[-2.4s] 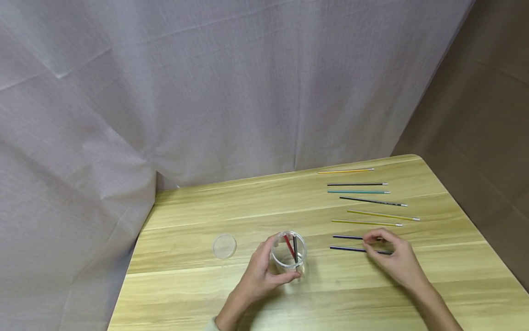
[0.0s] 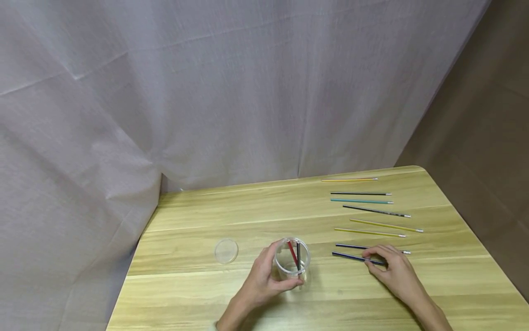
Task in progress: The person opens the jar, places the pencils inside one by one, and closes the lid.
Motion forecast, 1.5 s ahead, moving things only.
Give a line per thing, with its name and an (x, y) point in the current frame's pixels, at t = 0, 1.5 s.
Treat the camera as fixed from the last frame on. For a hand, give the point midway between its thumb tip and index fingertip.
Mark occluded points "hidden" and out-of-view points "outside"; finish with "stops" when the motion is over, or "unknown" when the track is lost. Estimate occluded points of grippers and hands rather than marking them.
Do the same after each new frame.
dark blue pencil: (368, 261) (363, 245)
right hand: (371, 258) (368, 244)

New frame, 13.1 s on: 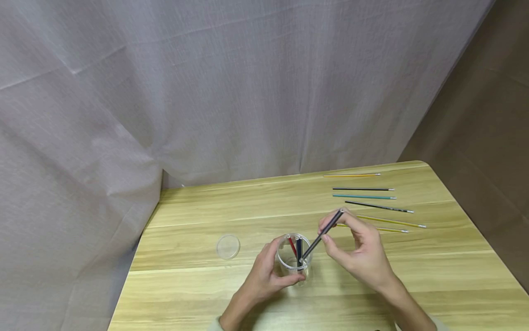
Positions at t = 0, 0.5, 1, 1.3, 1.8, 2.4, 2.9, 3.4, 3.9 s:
dark navy pencil: (322, 235) (311, 245) (309, 247) (308, 246) (308, 249) (305, 258) stops
right hand: (330, 233) (317, 244) (315, 244) (317, 244) (315, 242) (317, 243) (319, 240) (343, 227) (373, 214)

